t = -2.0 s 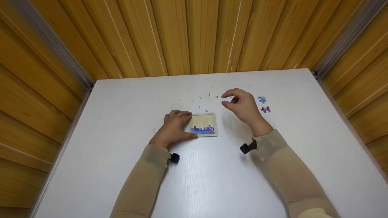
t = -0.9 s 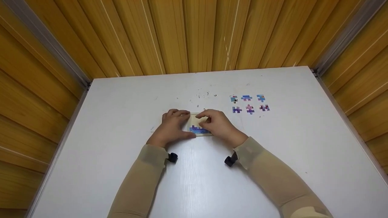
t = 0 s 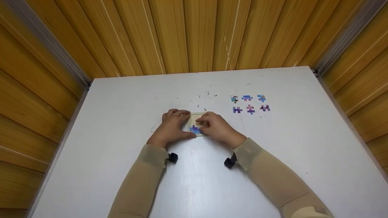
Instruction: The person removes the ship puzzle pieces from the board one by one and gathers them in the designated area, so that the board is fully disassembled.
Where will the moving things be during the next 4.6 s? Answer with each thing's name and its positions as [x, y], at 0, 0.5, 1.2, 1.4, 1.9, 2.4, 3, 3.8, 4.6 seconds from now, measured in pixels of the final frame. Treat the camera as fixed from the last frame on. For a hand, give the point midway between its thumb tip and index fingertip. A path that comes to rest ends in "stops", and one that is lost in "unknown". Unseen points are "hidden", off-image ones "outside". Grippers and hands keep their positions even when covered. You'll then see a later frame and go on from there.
blue and teal corner puzzle piece: [193, 130] [193, 130] [194, 130] [194, 130] [195, 129] [194, 129] [194, 129] [196, 126] [205, 115]
right hand: [201, 127] [200, 128] [199, 130] [198, 130] [199, 130] [199, 131] [198, 129] [201, 124] [211, 113]

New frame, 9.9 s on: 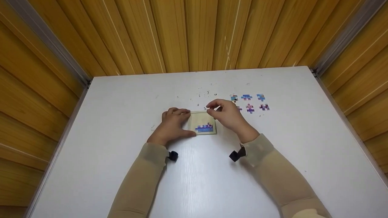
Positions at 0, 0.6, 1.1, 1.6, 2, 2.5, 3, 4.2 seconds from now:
right hand: [210, 111] [206, 121] [204, 127] [205, 130] stops

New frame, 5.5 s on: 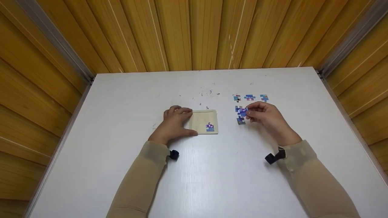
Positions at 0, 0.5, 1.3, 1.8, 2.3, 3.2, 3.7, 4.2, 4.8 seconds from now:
blue and purple edge puzzle piece: [244, 112] [255, 110] [257, 119] stops
right hand: [250, 112] [262, 110] [263, 119] [262, 121] [262, 121] [251, 113] [236, 104] [226, 106] [220, 113]

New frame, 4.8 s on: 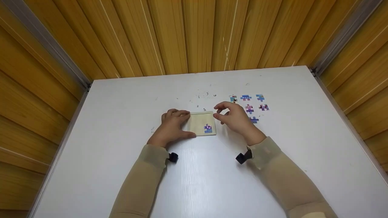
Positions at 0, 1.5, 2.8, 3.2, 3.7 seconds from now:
right hand: [217, 114] [210, 130] [210, 131] [210, 130] [212, 126]

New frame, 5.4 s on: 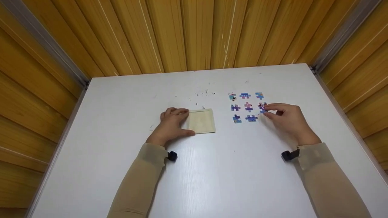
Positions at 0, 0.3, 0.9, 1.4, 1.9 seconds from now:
blue and pink corner puzzle piece: [263, 109] [265, 110] [266, 116] stops
right hand: [267, 113] [269, 115] [270, 120] stops

